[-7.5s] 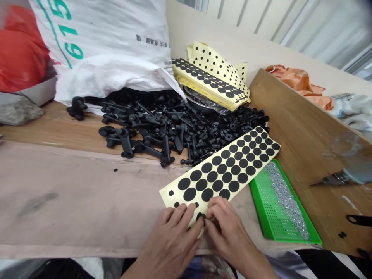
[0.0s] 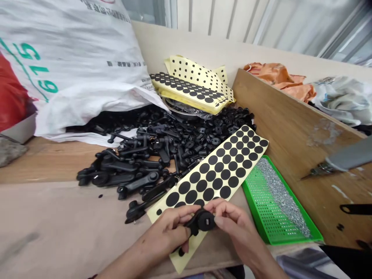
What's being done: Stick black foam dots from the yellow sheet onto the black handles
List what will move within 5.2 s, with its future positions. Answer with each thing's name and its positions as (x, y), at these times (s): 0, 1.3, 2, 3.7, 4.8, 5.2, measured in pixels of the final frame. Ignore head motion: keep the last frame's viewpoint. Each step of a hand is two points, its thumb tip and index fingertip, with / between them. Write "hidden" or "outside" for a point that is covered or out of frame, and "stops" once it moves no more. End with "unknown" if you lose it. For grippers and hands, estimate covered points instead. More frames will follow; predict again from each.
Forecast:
yellow sheet of black foam dots: (209, 182) (209, 182) (209, 182) (215, 177) (211, 187) (213, 185)
black crank handle: (195, 223) (192, 225) (184, 227) hidden hidden hidden
black foam dot: (206, 222) (202, 222) (192, 226) hidden hidden hidden
black foam dot: (180, 206) (180, 206) (180, 206) (180, 206) (174, 219) (171, 234)
left hand: (192, 237)/(209, 212) (201, 221)/(204, 212) (196, 224)/(196, 217) outside (172, 235)/(177, 223) (140, 240)/(156, 230)
right hand: (215, 218)/(220, 225) (210, 220)/(214, 227) (214, 212)/(206, 210) (184, 218)/(180, 213) (184, 217)/(180, 227) (183, 230)/(180, 237)

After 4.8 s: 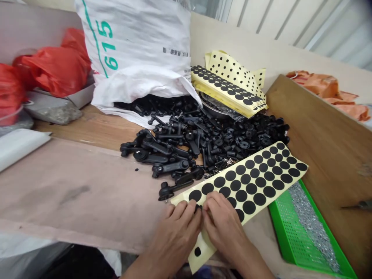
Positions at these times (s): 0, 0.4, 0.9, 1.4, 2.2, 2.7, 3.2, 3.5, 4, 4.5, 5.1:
black crank handle: (189, 177) (189, 177) (198, 189) (208, 203) (205, 212) (205, 213) (205, 213) (206, 212) (206, 212) (205, 211) (205, 206)
black foam dot: (199, 208) (196, 221) (204, 215) (227, 206) (218, 212) (215, 212) (214, 212) (214, 212) (214, 212) (214, 212) (215, 208)
left hand: (195, 222)/(200, 213) (175, 218)/(188, 214) (193, 173)/(202, 165) (213, 210)/(215, 196) (209, 223)/(215, 203) (207, 222)/(217, 201) (209, 221)/(214, 201) (211, 211)/(213, 201) (212, 208)/(213, 202) (214, 210)/(213, 205) (211, 209)/(208, 200)
right hand: (209, 209)/(206, 218) (208, 221)/(208, 226) (213, 215)/(215, 218) (241, 205)/(240, 211) (229, 211)/(232, 218) (226, 212)/(229, 219) (225, 212)/(229, 219) (225, 213)/(229, 219) (224, 213)/(228, 218) (224, 213)/(227, 219) (224, 208)/(223, 216)

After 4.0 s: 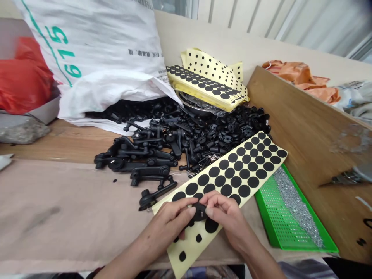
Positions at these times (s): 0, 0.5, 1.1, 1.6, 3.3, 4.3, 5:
black crank handle: (156, 195) (156, 195) (156, 195) (156, 195) (156, 195) (156, 195) (178, 182)
black foam dot: (179, 197) (179, 197) (179, 197) (179, 197) (179, 197) (178, 211) (187, 211)
right hand: (207, 211)/(210, 216) (206, 211)/(210, 216) (206, 206)/(206, 215) (209, 200)/(203, 196) (190, 201)/(183, 200) (190, 210)/(187, 218) (197, 211)/(198, 216)

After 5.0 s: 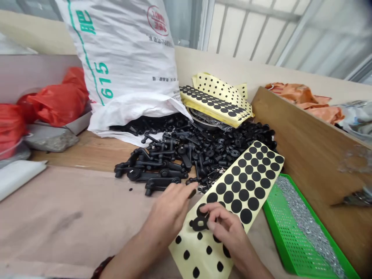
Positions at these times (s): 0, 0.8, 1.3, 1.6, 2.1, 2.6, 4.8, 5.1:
yellow sheet of black foam dots: (232, 198) (232, 198) (232, 198) (232, 198) (232, 198) (232, 198) (228, 200) (222, 198)
black crank handle: (191, 194) (192, 207) (194, 217) (196, 218) (195, 220) (195, 221) hidden hidden
black foam dot: (200, 223) (206, 222) (209, 221) (207, 220) (205, 221) (204, 221) hidden hidden
left hand: (185, 199)/(195, 188) (175, 217)/(195, 204) (194, 228)/(204, 209) (195, 231)/(204, 209) (196, 233)/(205, 209) (198, 229)/(204, 210) unknown
right hand: (209, 224)/(210, 229) (215, 221)/(217, 226) (218, 221)/(220, 227) (216, 221)/(218, 225) (213, 221)/(216, 226) (212, 222)/(214, 227) (225, 249)/(220, 235) (216, 249)/(210, 236)

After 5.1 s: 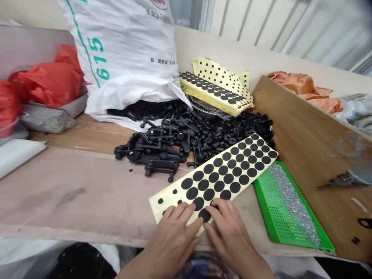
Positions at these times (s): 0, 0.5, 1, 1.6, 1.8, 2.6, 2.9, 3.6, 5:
black crank handle: (162, 166) (162, 166) (162, 166) (162, 166) (162, 166) (166, 176) (163, 177) (186, 198) (198, 205)
black foam dot: (205, 215) (205, 215) (205, 215) (205, 215) (203, 218) (206, 219) (216, 214) (202, 214) (206, 206)
left hand: (195, 231)/(203, 223) (200, 230)/(204, 219) (201, 230)/(203, 218) (201, 231)/(204, 218) (199, 231)/(204, 220) (160, 172)/(168, 174) (158, 179)/(164, 175) (179, 213)/(185, 209) (197, 215)/(208, 196)
right hand: (210, 222)/(204, 212) (215, 215)/(208, 215) (214, 213)/(208, 217) (214, 213)/(209, 217) (211, 217)/(211, 225) (216, 219)/(216, 223) (226, 209)/(226, 215) (211, 210)/(211, 215) (217, 204)/(219, 210)

